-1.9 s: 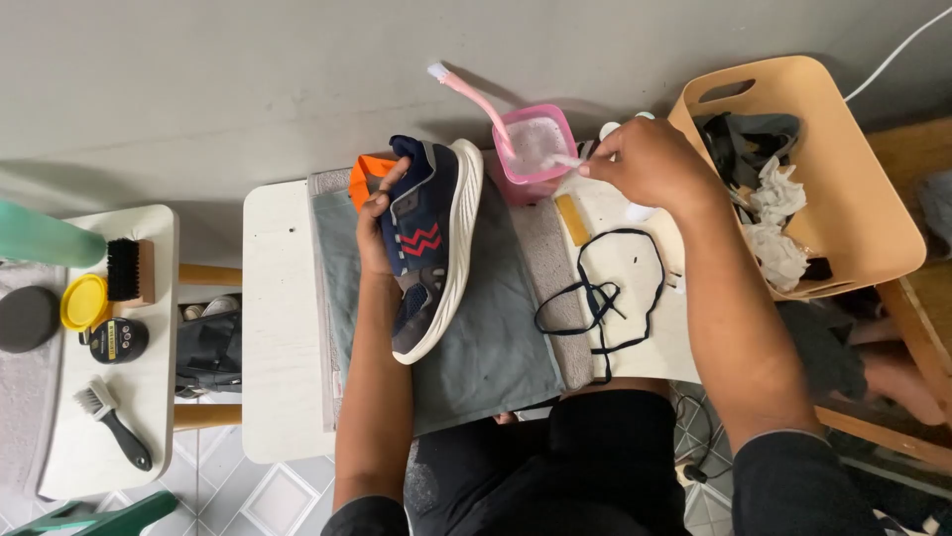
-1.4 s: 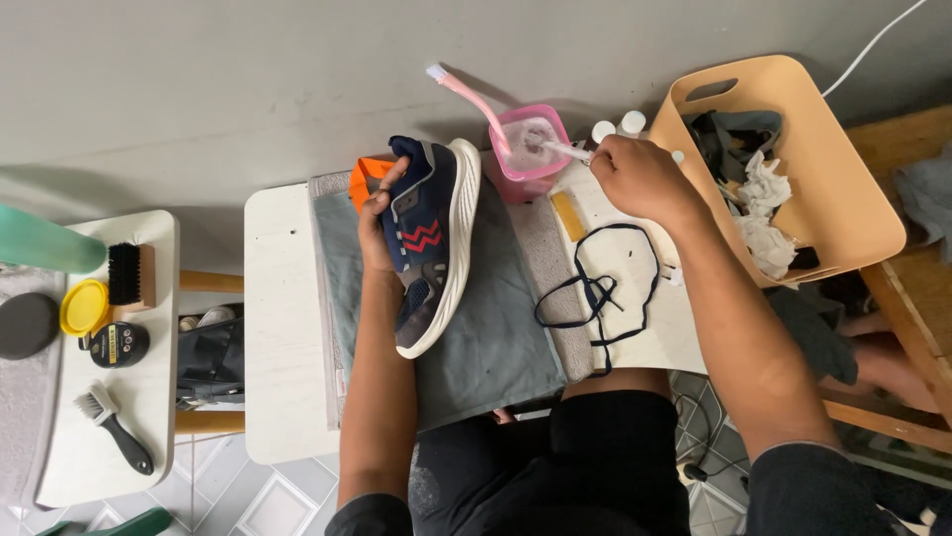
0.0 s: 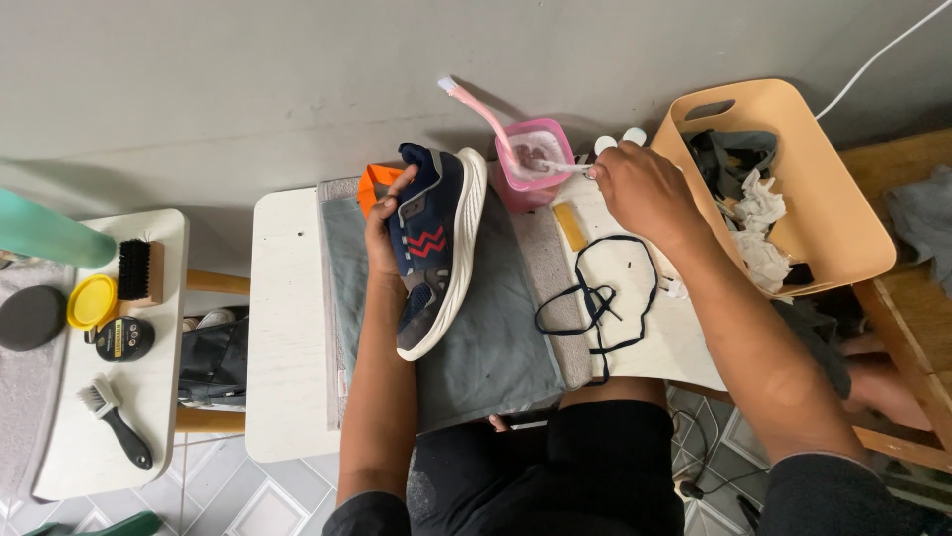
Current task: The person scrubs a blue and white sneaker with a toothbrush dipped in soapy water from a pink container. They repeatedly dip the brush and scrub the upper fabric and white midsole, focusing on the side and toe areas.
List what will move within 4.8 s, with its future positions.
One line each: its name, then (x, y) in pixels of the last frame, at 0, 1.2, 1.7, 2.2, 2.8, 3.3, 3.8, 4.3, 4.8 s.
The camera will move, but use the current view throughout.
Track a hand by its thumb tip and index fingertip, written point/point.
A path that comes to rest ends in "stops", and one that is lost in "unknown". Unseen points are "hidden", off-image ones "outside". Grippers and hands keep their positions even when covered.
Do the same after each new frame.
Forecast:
clear-handled toothbrush: (567, 167) (564, 170) (563, 171) (487, 231) (492, 215) (488, 247) (490, 247) (492, 242) (493, 226)
left hand: (391, 204)/(408, 168) (402, 198)/(416, 178) (402, 202)/(413, 201) (400, 201)/(407, 203) (404, 211)/(401, 211) (407, 211)/(406, 217) stops
right hand: (600, 169)/(607, 177) (597, 184)/(595, 186) (601, 187)/(596, 197) (529, 223)/(530, 234) (528, 219)/(536, 231) (524, 236)/(535, 250) (524, 239)/(536, 253) (527, 237)/(537, 252) (531, 227)/(539, 242)

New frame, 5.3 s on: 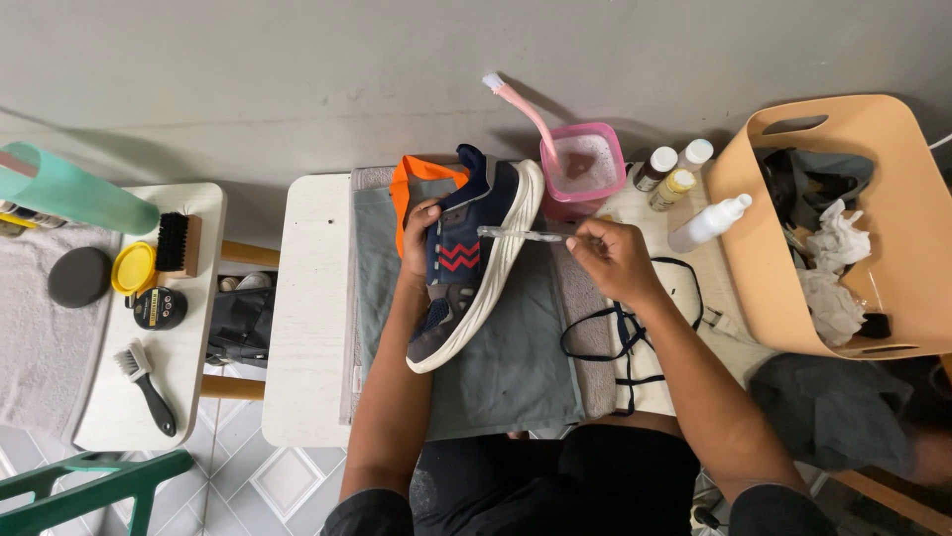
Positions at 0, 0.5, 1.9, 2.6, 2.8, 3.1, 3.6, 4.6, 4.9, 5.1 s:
clear-handled toothbrush: (530, 235) (527, 249) (510, 258) (618, 181) stops
white spray bottle: (708, 225) (708, 225) (708, 225) (708, 225) (708, 225) (708, 225) (642, 265) (696, 238) (685, 231) (685, 231)
right hand: (568, 243)/(575, 258) (568, 250)/(576, 266) (556, 256)/(556, 271) (643, 196)/(645, 187) (693, 201)/(700, 179) (700, 242)/(779, 216) (616, 275)/(662, 213) (678, 229)/(739, 178) (671, 234)/(756, 181) (653, 214)/(685, 197)

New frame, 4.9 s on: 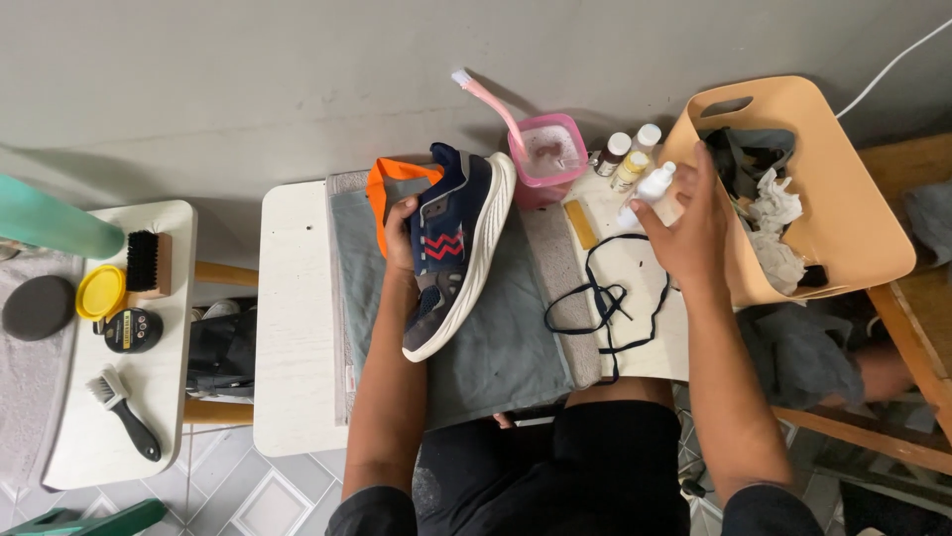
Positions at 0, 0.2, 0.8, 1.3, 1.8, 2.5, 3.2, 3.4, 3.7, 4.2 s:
clear-handled toothbrush: (579, 155) (579, 155) (573, 164) (565, 170) (569, 164) (495, 246) (481, 222) (476, 229) (476, 236) (478, 256)
right hand: (635, 202)/(702, 145) (618, 183)/(644, 164) (607, 169)/(601, 168) (605, 185)/(604, 197) (604, 181)/(595, 197) (531, 231)/(553, 256) (518, 211)/(534, 228) (513, 219)/(529, 235) (513, 223)/(528, 240) (516, 237)/(533, 252)

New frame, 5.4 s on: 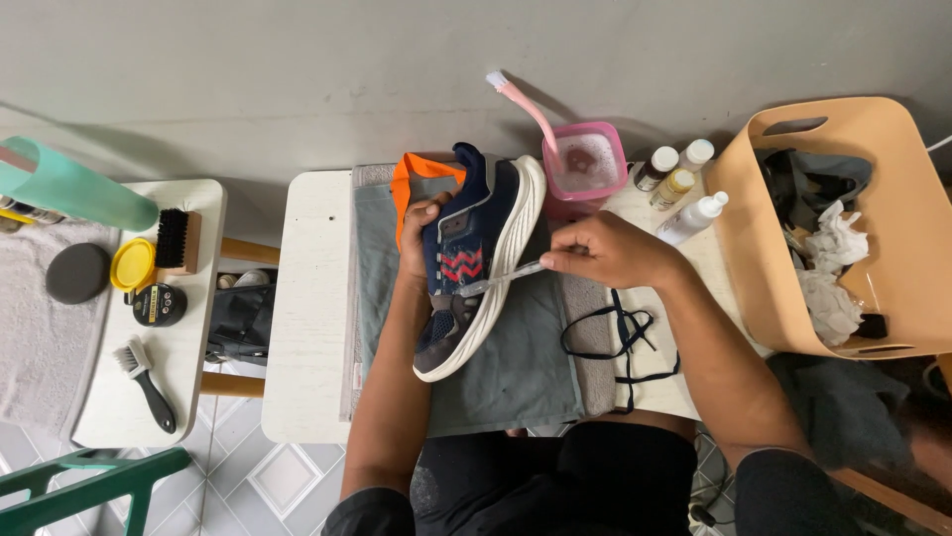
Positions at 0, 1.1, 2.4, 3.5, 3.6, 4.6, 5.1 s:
clear-handled toothbrush: (507, 275) (514, 257) (522, 241) (509, 269) (514, 245) (500, 269) (491, 291)
left hand: (440, 204)/(432, 226) (427, 207)/(422, 215) (426, 209)/(420, 220) (411, 215)/(406, 224) stops
right hand: (547, 259)/(565, 274) (550, 245)/(565, 258) (558, 232)/(569, 247) (551, 253)/(568, 275) (551, 245)/(567, 263) (535, 255)/(556, 271) (526, 277)/(549, 290)

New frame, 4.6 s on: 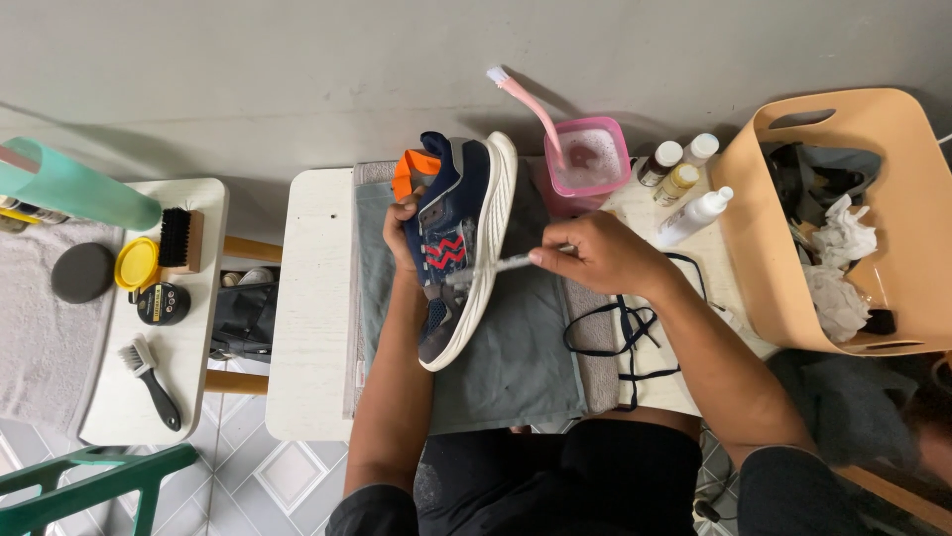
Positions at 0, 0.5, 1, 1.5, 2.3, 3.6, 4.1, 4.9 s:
navy and white sneaker: (460, 250) (464, 252) (470, 253) (476, 256) (480, 258) (488, 260) stops
clear-handled toothbrush: (501, 266) (492, 289) (484, 260) (493, 243) (500, 238) (512, 223) (513, 233) (509, 231)
left hand: (409, 211)/(405, 220) (413, 210)/(408, 221) (421, 209)/(416, 220) (428, 212)/(419, 222) (434, 214)/(424, 220) (450, 215)/(440, 226) stops
right hand: (536, 252)/(558, 267) (527, 274)/(551, 287) (523, 251)/(544, 267) (531, 237)/(552, 257) (543, 231)/(560, 249) (555, 218)/(571, 240) (552, 226)/(573, 247) (545, 224)/(564, 243)

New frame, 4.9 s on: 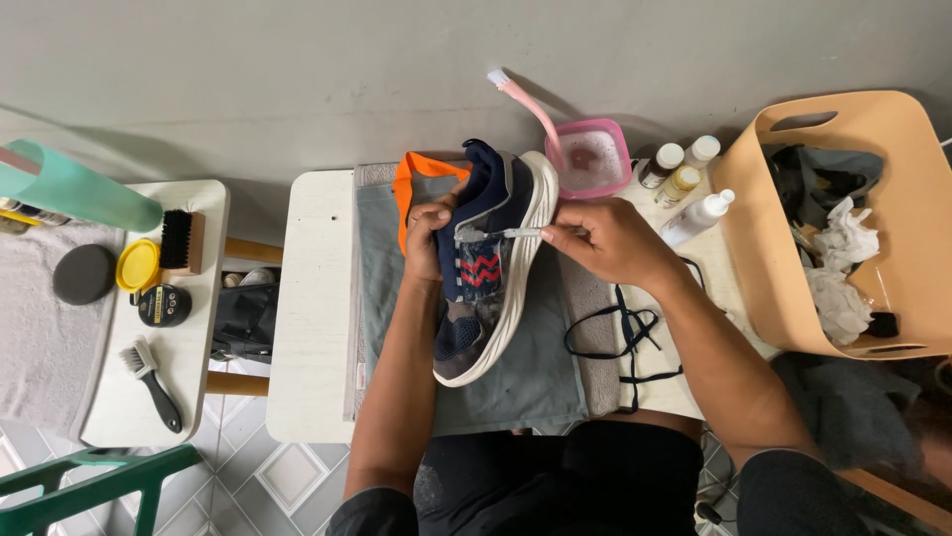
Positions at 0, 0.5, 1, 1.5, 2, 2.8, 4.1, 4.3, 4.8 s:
clear-handled toothbrush: (510, 234) (521, 221) (525, 221) (528, 227) (521, 219) (525, 221) (607, 171) (623, 146) (633, 158)
right hand: (546, 227)/(566, 247) (564, 216)/(584, 235) (570, 216)/(589, 236) (574, 222)/(596, 243) (565, 216)/(585, 237) (567, 218)/(588, 239) (633, 182)/(638, 188) (659, 163)/(674, 181) (665, 169)/(688, 199)

